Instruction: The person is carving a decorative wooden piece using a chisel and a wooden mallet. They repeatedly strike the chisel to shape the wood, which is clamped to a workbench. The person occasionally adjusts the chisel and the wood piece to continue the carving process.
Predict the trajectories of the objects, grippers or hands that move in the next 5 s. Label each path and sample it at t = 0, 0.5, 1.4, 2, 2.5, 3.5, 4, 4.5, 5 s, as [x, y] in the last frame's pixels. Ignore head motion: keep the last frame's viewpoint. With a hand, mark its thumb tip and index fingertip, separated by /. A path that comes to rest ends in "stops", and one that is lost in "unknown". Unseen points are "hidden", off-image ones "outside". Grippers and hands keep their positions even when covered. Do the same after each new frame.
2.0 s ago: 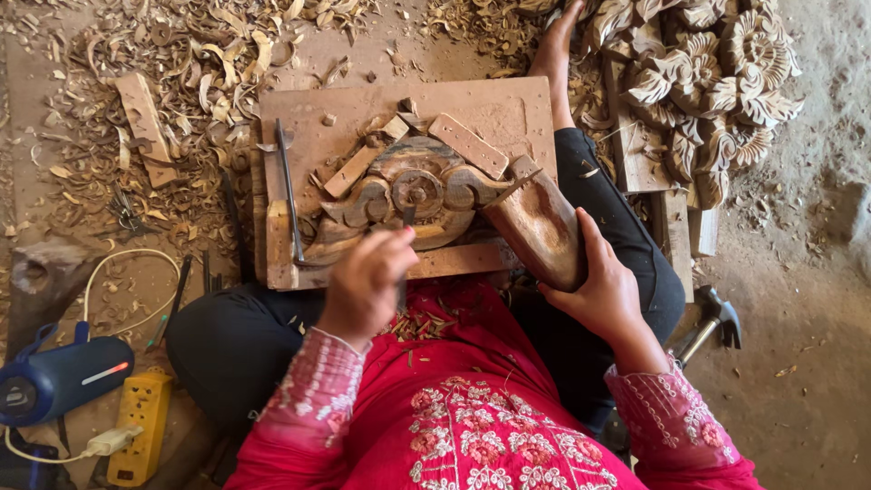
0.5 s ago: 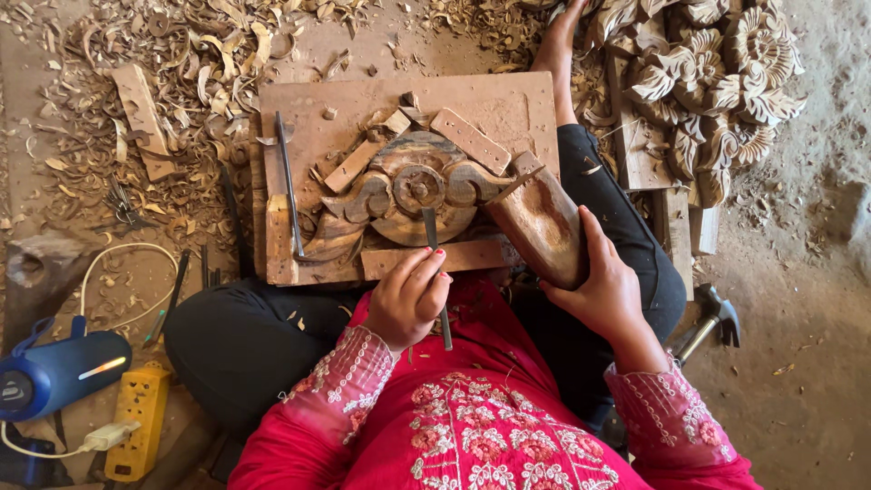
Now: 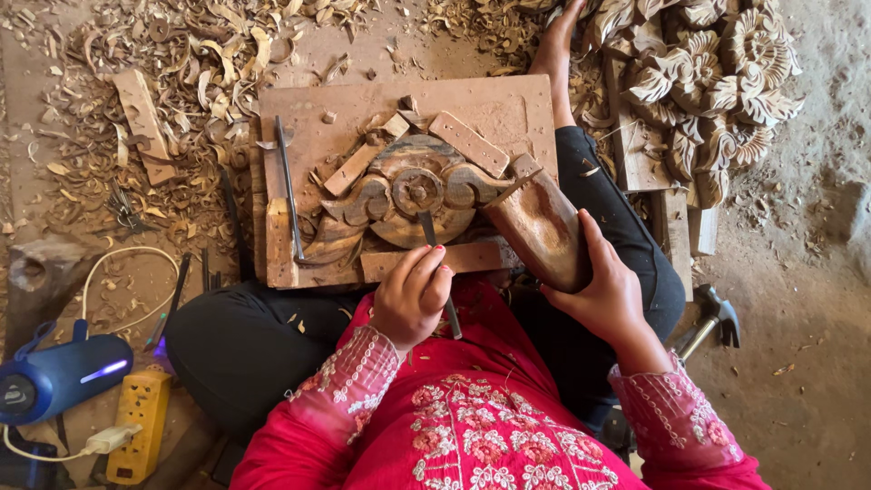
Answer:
wooden block mallet: [542, 229] [573, 268] [506, 331] [566, 257] [460, 93] [277, 121] [416, 63] [409, 54] [295, 111]
flat steel chisel: [440, 275] [442, 271] [388, 234] [324, 206] [350, 192] [344, 189] [352, 172] [349, 170] [355, 190]
left hand: [448, 274]/[445, 269] [447, 271]/[447, 266] [389, 207]/[398, 201] [345, 197]/[337, 197] [370, 180]/[358, 183] [355, 182]/[346, 182] [370, 170]/[360, 169] [376, 169]/[362, 171] [372, 181]/[360, 181]
right hand: [545, 289]/[586, 210] [568, 334]/[632, 256] [528, 380]/[574, 338] [551, 321]/[613, 262] [474, 201]/[542, 68] [318, 126]/[217, 69] [471, 116]/[453, 11] [483, 104]/[484, 1] [379, 124]/[298, 72]

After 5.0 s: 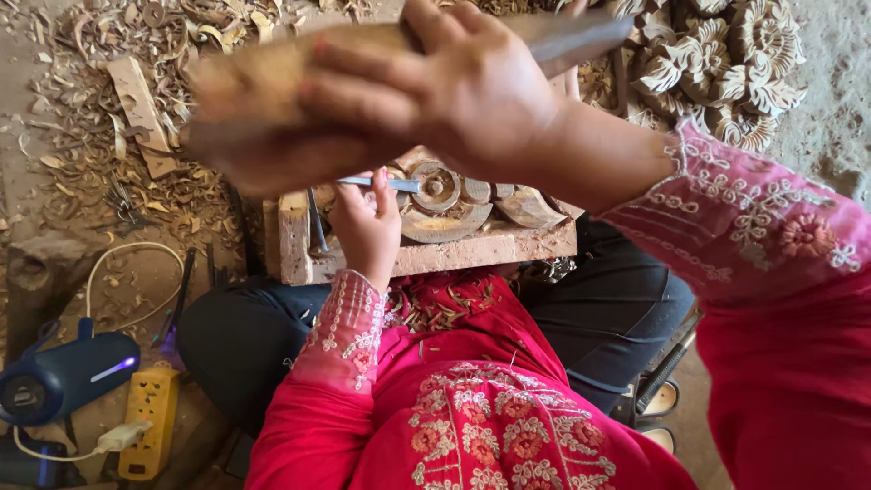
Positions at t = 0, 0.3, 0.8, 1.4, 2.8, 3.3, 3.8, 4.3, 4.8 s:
wooden block mallet: [320, 109] [264, 102] [271, 110] [423, 61] [466, 6] [530, 12] [461, 12] [584, 27] [661, 62]
flat steel chisel: [367, 182] [352, 179] [357, 180] [344, 154] [404, 105] [396, 90] [407, 108] [465, 83] [514, 106]
left hand: [385, 172]/[372, 173] [381, 172]/[366, 171] [377, 174]/[370, 174] [373, 154]/[360, 151] [407, 109]/[402, 105] [413, 110]/[403, 100] [418, 128]/[415, 128] [460, 121]/[455, 111] [482, 144]/[484, 137]
right hand: [404, 119]/[326, 69] [376, 124]/[285, 58] [372, 130]/[252, 96] [483, 94]/[462, 11] [512, 39]/outside [533, 41]/outside [526, 56]/outside [595, 91]/outside [633, 135]/[713, 45]

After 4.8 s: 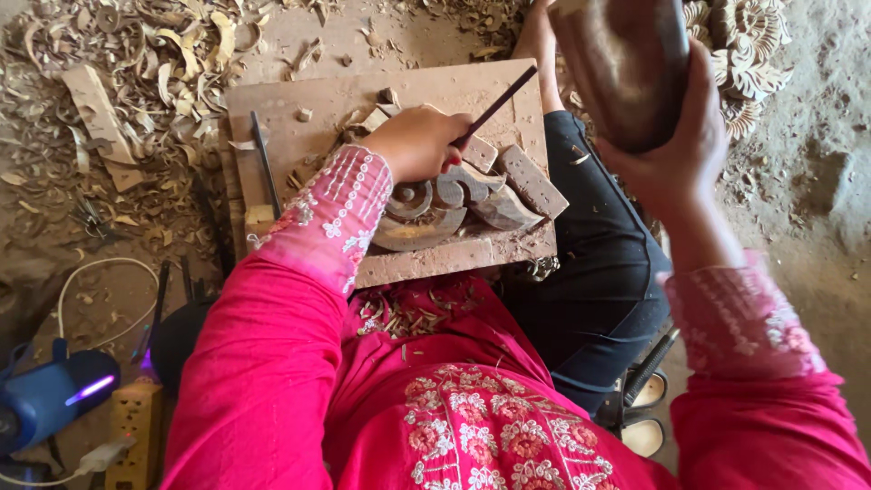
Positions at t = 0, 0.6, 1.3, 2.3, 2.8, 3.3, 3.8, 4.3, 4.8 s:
wooden block mallet: [623, 68] [558, 218] [540, 235] [536, 234] [537, 236] [539, 236] [545, 232] stops
flat steel chisel: [483, 116] [240, 170] [290, 142] [444, 179] [90, 244] [149, 322] [155, 312] [146, 317] [133, 328]
long dark wide-tipped gouge: [267, 170] [267, 170] [278, 152] [372, 160] [84, 212] hidden hidden hidden hidden
left hand: [454, 154]/[456, 147] [278, 192]/[266, 191] [292, 162]/[285, 171] [408, 175]/[398, 186] [133, 246]/[130, 242] [165, 322]/[162, 322] [171, 319]/[167, 318] [172, 314]/[166, 313] [190, 317]/[185, 315]
right hand: [602, 141]/[672, 51] [558, 280]/[605, 201] [543, 293]/[586, 219] [541, 292]/[585, 220] [539, 290]/[584, 219] [540, 289]/[587, 220] [543, 287]/[590, 218] stops

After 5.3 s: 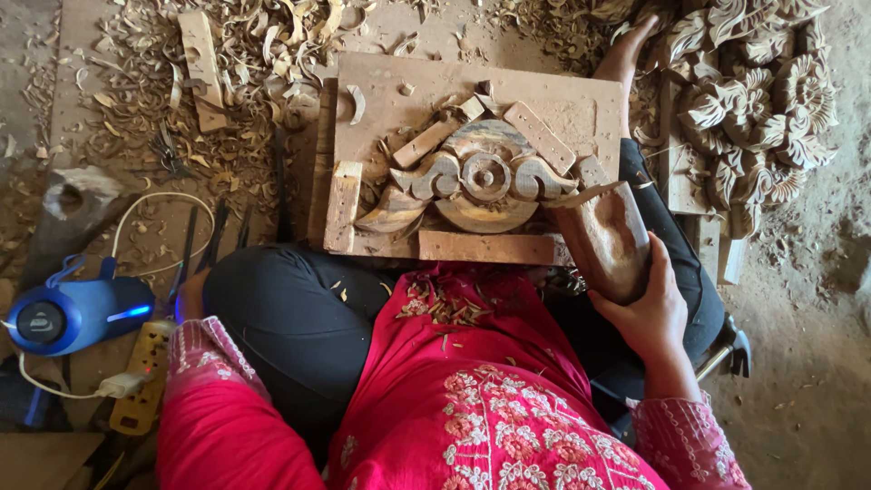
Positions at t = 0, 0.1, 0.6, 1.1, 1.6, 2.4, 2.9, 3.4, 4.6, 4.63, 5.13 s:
wooden block mallet: [603, 242] [604, 243] [605, 242] [607, 242] [606, 242] [608, 241] [605, 242] [602, 241] [596, 244] [596, 244] [630, 179]
narrow dark steel chisel: hidden hidden hidden hidden hidden [95, 208] hidden hidden [475, 77] [475, 76] [486, 69]
left hand: [228, 263]/[222, 259] [229, 263]/[222, 259] [229, 261]/[222, 255] [234, 257]/[232, 244] [215, 260]/[214, 253] [106, 207]/[99, 203] [207, 267]/[196, 267] [173, 278]/[167, 290] [485, 107]/[480, 104] [485, 107]/[480, 105] [490, 105]/[487, 103]
right hand: [593, 294]/[655, 234] [592, 294]/[655, 234] [593, 294]/[656, 234] [594, 294]/[656, 235] [594, 294]/[657, 234] [593, 293]/[655, 234] [592, 294]/[652, 234] [589, 294]/[650, 235] [585, 297]/[642, 235] [585, 297]/[642, 235] [611, 229]/[684, 168]

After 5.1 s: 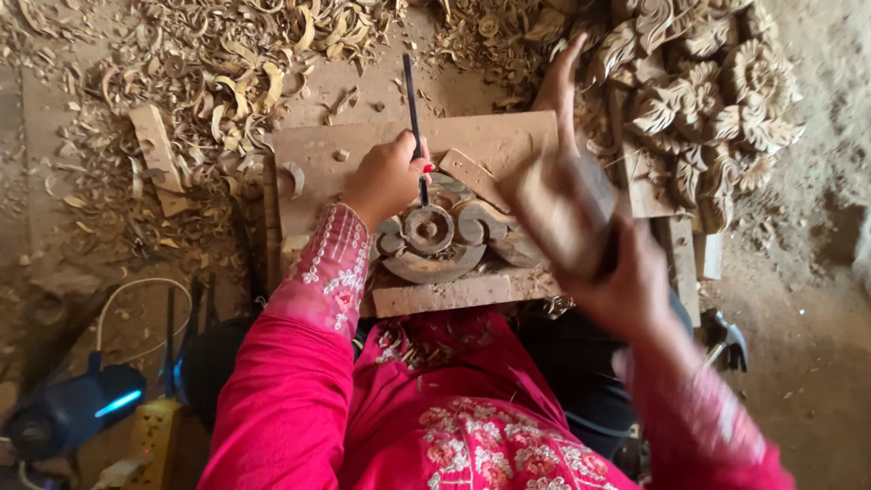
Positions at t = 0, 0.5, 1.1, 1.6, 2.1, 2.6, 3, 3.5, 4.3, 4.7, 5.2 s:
wooden block mallet: [563, 215] [544, 48] [510, 50] [492, 81] [554, 236] [526, 293] [525, 295] [448, 448] [460, 379] [459, 441] [449, 434]
narrow dark steel chisel: [415, 129] [422, 140] [431, 152] [431, 162] [385, 280] [427, 319] [433, 318] [429, 313] [429, 279] [425, 297] [422, 295]
left hand: [426, 161]/[422, 159] [430, 170]/[426, 169] [435, 177]/[430, 172] [436, 182]/[429, 178] [411, 289]/[403, 288] [439, 293]/[435, 289] [440, 288]/[438, 288] [438, 282]/[437, 281] [431, 283]/[442, 281] [430, 270]/[436, 269] [430, 264]/[430, 265]
right hand: [555, 264]/[609, 200] [494, 1]/[515, 9] [527, 85]/[551, 13] [526, 127]/[526, 43] [550, 298]/[597, 228] [528, 351]/[569, 280] [528, 354]/[565, 284] outside/[490, 443] [506, 476]/[480, 422] [498, 487]/[474, 484] [491, 477]/[451, 478]

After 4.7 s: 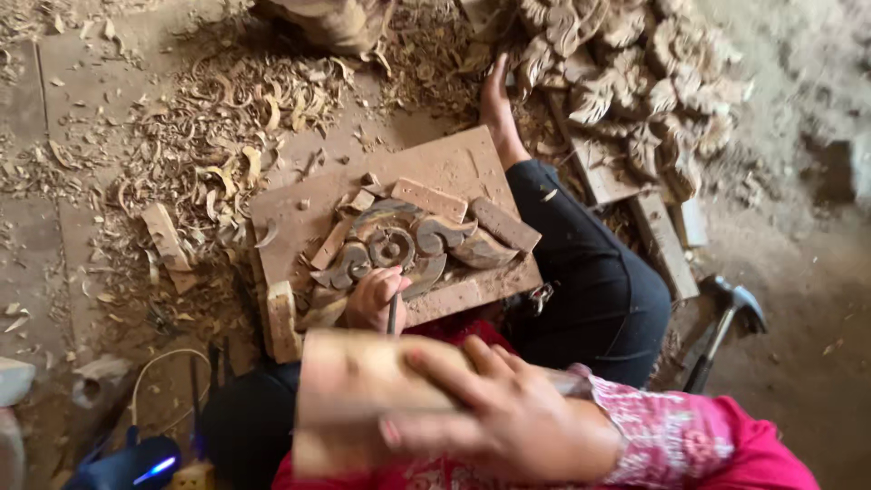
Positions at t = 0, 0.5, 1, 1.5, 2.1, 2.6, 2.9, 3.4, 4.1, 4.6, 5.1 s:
wooden block mallet: [388, 402] [395, 405] [521, 319] [573, 299] [573, 298] [574, 298] [577, 299] [577, 299] [555, 231] [550, 182] [495, 210]
narrow dark steel chisel: [395, 302] [396, 303] [310, 264] [402, 258] [334, 217] [490, 253] [477, 233] [475, 233] [458, 237] [443, 227] [434, 240]
left hand: [396, 279]/[398, 275] [400, 274]/[395, 273] [333, 240]/[331, 233] [385, 253]/[390, 251] [354, 205]/[346, 203] [498, 253]/[502, 241] [510, 226]/[505, 230] [508, 226]/[503, 233] [488, 224]/[490, 235] [455, 220]/[465, 229] [454, 222]/[461, 233]
right hand: [444, 447]/[384, 427] [449, 445]/[388, 437] [545, 369]/[537, 315] [583, 349]/[594, 290] [583, 351]/[590, 292] [586, 350]/[593, 294] [587, 350]/[597, 294] [588, 351]/[597, 294] [552, 307]/[594, 211] [523, 275]/[559, 169] [518, 289]/[529, 175]

